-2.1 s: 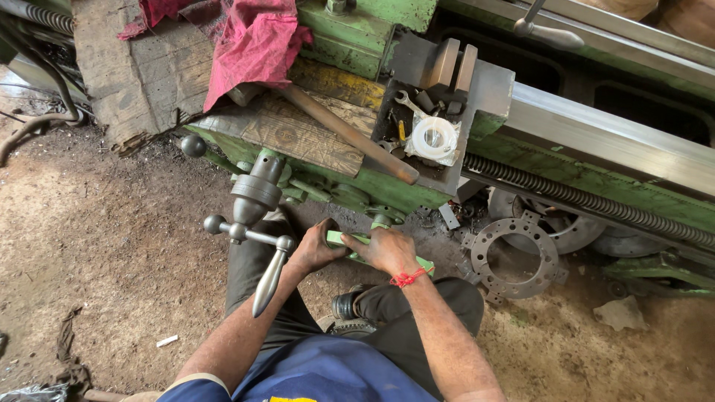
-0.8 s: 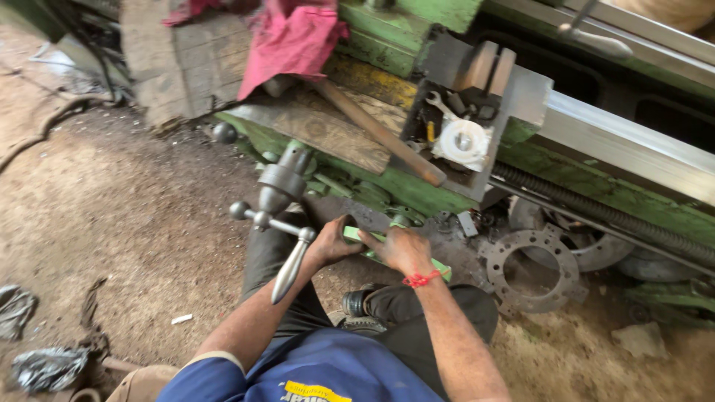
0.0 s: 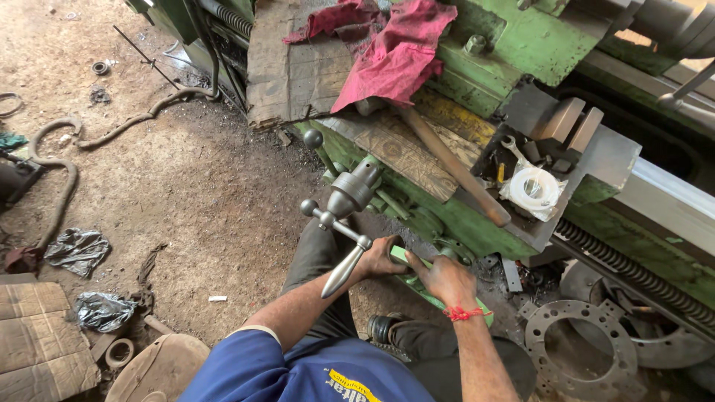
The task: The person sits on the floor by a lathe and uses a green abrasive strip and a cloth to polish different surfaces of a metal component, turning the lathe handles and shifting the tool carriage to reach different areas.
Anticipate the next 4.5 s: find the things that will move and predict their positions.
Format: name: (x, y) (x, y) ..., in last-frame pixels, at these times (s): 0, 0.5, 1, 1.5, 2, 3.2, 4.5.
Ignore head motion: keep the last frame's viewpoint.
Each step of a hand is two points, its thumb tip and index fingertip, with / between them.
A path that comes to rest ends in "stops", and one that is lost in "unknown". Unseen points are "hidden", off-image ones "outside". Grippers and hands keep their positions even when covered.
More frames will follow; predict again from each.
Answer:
right hand: (407, 257)/(427, 265) (407, 258)/(427, 265) (407, 259)/(424, 265) (405, 257)/(427, 269) (405, 256)/(427, 268) (401, 254)/(419, 260) (409, 274)/(430, 271)

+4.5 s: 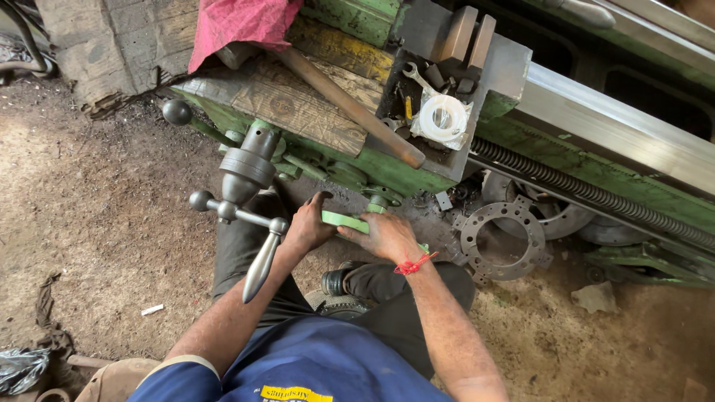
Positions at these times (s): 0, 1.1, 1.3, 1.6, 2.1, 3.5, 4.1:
left hand: (339, 225)/(327, 195) (337, 225)/(331, 208) stops

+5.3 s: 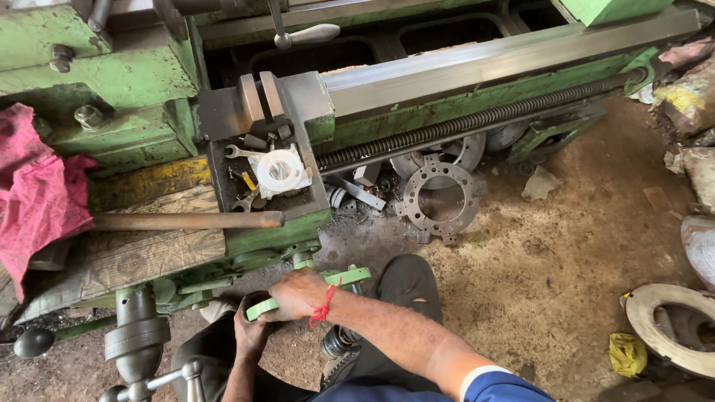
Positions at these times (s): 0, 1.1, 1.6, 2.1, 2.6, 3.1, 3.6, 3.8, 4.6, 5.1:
green lathe handwheel: (307, 293) (308, 291) (309, 288) (292, 295) (282, 293) (294, 301) (306, 298) (308, 297) (288, 302) (283, 301)
left hand: (272, 307)/(266, 295) (271, 307)/(268, 295) (272, 303)/(268, 292) (261, 312)/(259, 300) (257, 304)/(250, 295) (271, 308)/(258, 298) (278, 302)/(266, 295) (281, 302)/(268, 295) (258, 302)/(245, 307) (263, 313)/(254, 313)
right hand: (264, 325)/(286, 300) (264, 323)/(283, 301) (263, 321)/(284, 298) (264, 326)/(277, 296) (250, 319)/(272, 297) (251, 325)/(274, 305) (287, 308)/(295, 293) (291, 306)/(303, 293) (262, 318)/(278, 304) (261, 320)/(269, 305)

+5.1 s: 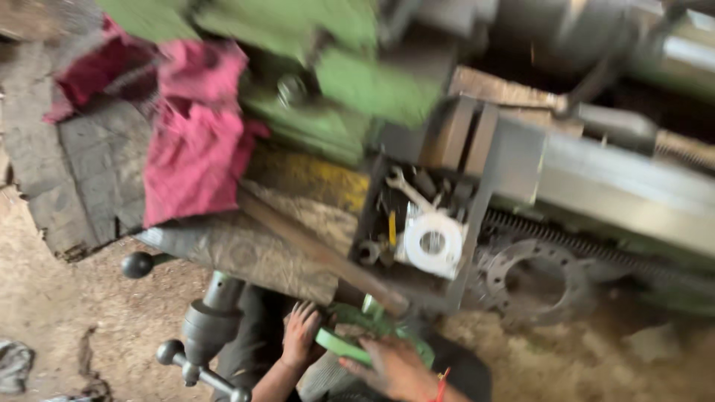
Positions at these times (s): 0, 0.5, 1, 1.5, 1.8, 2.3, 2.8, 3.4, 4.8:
green lathe handwheel: (369, 351) (362, 319) (382, 362) (377, 350) (365, 336) (383, 346) (382, 336) (360, 341) (364, 360)
left hand: (332, 322)/(324, 317) (340, 322)/(333, 298) (341, 331)/(334, 321) (337, 322)/(329, 316) (325, 319)/(320, 306) (338, 325)/(334, 320) (333, 320)/(330, 311) (327, 314)/(322, 304) (250, 354)/(248, 350)
right hand: (343, 364)/(350, 339) (357, 316)/(367, 307) (349, 368)/(363, 355) (346, 345)/(371, 341) (336, 344)/(357, 320) (340, 361)/(365, 342) (339, 355)/(363, 336) (339, 368)/(357, 344) (340, 349)/(360, 326)

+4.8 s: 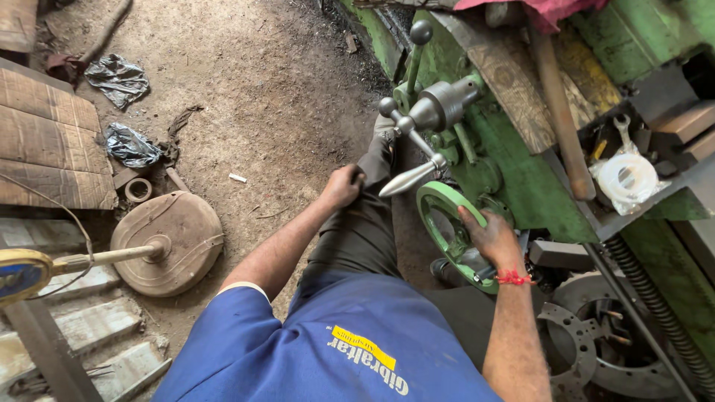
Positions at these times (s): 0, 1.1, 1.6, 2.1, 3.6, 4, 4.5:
green lathe handwheel: (460, 237) (463, 243) (464, 245) (460, 235) (463, 244) (459, 240) (478, 241)
left hand: (362, 178)/(359, 175) (367, 191)/(374, 184) (367, 193)/(372, 186) (442, 220)/(430, 182) (434, 212)/(429, 200) (429, 211)/(431, 206) (445, 217)/(468, 195)
right hand: (461, 211)/(471, 217) (463, 213)/(476, 220) (463, 213)/(471, 223) (452, 211)/(460, 217) (469, 289)/(513, 252) (460, 229)/(479, 215) (456, 220)/(477, 216)

